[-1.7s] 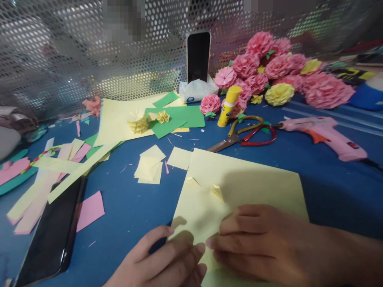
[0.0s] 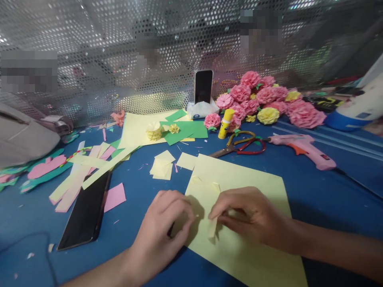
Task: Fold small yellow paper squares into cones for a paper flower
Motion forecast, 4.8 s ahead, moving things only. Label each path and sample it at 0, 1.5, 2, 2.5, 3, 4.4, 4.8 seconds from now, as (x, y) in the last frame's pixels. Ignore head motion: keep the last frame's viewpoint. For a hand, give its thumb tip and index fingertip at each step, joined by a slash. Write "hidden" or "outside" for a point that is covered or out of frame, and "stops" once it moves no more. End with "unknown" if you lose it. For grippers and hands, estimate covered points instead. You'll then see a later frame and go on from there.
yellow paper square folded into a cone: (212, 227) (203, 227) (205, 230) (204, 229) (193, 224) (205, 230) (205, 232)
left hand: (187, 213)/(194, 221) (194, 234)/(204, 230) (199, 238)/(204, 237) (198, 235)/(204, 237) (190, 240)/(201, 238) (196, 223)/(190, 228) (194, 222)/(198, 226)
right hand: (216, 219)/(212, 221) (220, 224)/(216, 229) (220, 228)/(214, 230) (220, 228)/(214, 231) (204, 255)/(191, 229) (214, 232)/(234, 233) (212, 222)/(212, 224)

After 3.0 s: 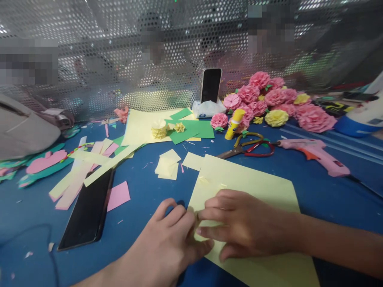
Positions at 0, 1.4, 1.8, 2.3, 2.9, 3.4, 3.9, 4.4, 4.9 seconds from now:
yellow paper square folded into a cone: (202, 228) (214, 235) (215, 237) (214, 234) (208, 233) (208, 234) (217, 237) (207, 215) (210, 213)
left hand: (200, 245)/(210, 243) (205, 227)/(199, 232) (203, 226)/(207, 231) (213, 240)/(214, 242) (211, 241)/(206, 241) (197, 251)/(217, 248) (189, 228)/(214, 240) (191, 230)/(210, 222) (198, 233)/(211, 223)
right hand: (216, 261)/(200, 233) (223, 237)/(246, 239) (222, 227)/(221, 228) (236, 239)/(223, 241) (233, 261)/(209, 236) (220, 266)/(200, 232) (227, 259)/(227, 229) (218, 213)/(226, 220) (215, 226)/(225, 219)

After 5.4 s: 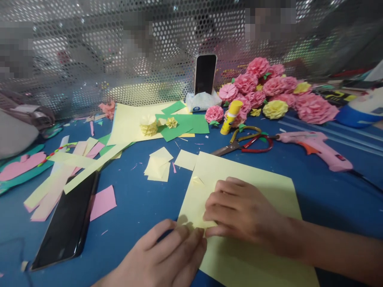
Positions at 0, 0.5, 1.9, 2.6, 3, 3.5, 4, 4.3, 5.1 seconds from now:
yellow paper square folded into a cone: (203, 226) (204, 226) (211, 237) (209, 227) (207, 224) (213, 227) (207, 222) (207, 222) (206, 219)
left hand: (193, 261)/(206, 242) (195, 249)/(204, 235) (213, 269)/(221, 256) (197, 244)/(207, 233) (197, 241)/(205, 230) (195, 250)/(208, 229) (192, 250)/(208, 232) (193, 246)/(206, 232) (197, 242)/(209, 230)
right hand: (205, 232)/(210, 221) (215, 223)/(209, 221) (210, 224)/(208, 234) (217, 220)/(215, 227) (216, 224)/(218, 229) (212, 242)/(216, 221) (209, 215)/(213, 220) (210, 215)/(212, 219) (214, 220)/(217, 226)

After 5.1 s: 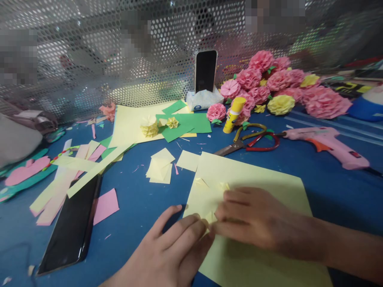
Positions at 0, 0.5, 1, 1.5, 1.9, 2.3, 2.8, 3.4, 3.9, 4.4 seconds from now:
yellow paper square folded into a cone: (210, 223) (211, 224) (214, 227) (217, 231) (215, 231) (215, 235) (212, 234) (212, 233) (216, 232) (210, 222)
left hand: (202, 248)/(214, 234) (201, 246)/(211, 235) (199, 256)/(214, 237) (201, 260)/(215, 244) (206, 252)/(211, 242) (200, 248)/(208, 241) (191, 245)/(209, 238) (198, 245)/(208, 235) (198, 255)/(209, 241) (201, 256)/(214, 239)
right hand: (219, 224)/(222, 231) (228, 224)/(218, 223) (214, 220)/(214, 219) (229, 232)/(230, 237) (218, 229)/(210, 218) (214, 223)/(213, 230) (220, 228)/(216, 228) (229, 238)/(227, 239) (226, 228)/(227, 231) (226, 220)/(223, 225)

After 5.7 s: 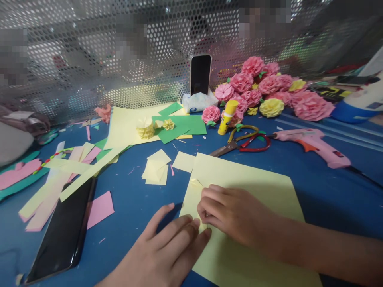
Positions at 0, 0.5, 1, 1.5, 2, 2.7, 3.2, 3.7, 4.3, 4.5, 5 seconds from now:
yellow paper square folded into a cone: (202, 225) (203, 223) (203, 225) (203, 228) (201, 226) (195, 209) (191, 195) (192, 192) stops
small yellow paper square: (159, 159) (159, 159) (159, 159) (159, 159) (159, 159) (159, 159) (159, 159) (162, 158) (212, 223) (218, 226) (210, 223)
small yellow paper cone: (216, 187) (216, 187) (216, 187) (216, 187) (216, 187) (216, 187) (214, 189) (209, 184) (206, 181) stops
left hand: (195, 250)/(207, 233) (196, 247)/(208, 237) (197, 248)/(209, 237) (198, 248)/(209, 238) (195, 245)/(209, 235) (187, 237)/(202, 219) (188, 233)/(203, 206) (156, 167)/(161, 158) (211, 263)/(211, 249) (230, 257)/(216, 236) (202, 237)/(210, 230)
right hand: (202, 211)/(205, 218) (218, 233)/(212, 235) (222, 222)/(205, 221) (219, 231)/(203, 223) (216, 229)/(211, 227) (220, 213)/(220, 219) (225, 179)/(221, 196) (225, 181)/(217, 195) (219, 216)/(207, 199) (217, 214)/(206, 206) (220, 233)/(216, 230)

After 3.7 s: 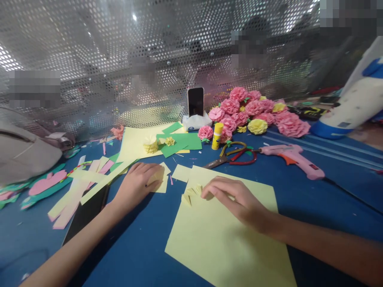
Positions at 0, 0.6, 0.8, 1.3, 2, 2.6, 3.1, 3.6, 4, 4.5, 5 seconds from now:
small yellow paper square: (162, 170) (198, 220) (204, 225) (198, 223) (196, 228) (196, 231) (196, 231) (196, 232) (196, 232) (196, 233) (190, 234)
left hand: (157, 177)/(162, 170) (191, 242)/(195, 238) (207, 242)/(200, 230) (189, 229)/(198, 228) (191, 230)/(195, 228) (188, 233)/(193, 234) (188, 234)/(191, 237) (189, 234)/(190, 237) (192, 234)/(192, 235) (189, 233)/(191, 237) (185, 236)/(186, 239)
right hand: (209, 187)/(205, 199) (203, 215)/(196, 202) (204, 216)/(196, 209) (206, 230)/(204, 229) (208, 236)/(204, 233) (210, 239)/(204, 234) (209, 239)/(206, 235) (210, 238)/(206, 238) (209, 237)/(207, 239) (208, 239)/(209, 241) (194, 252)/(191, 228)

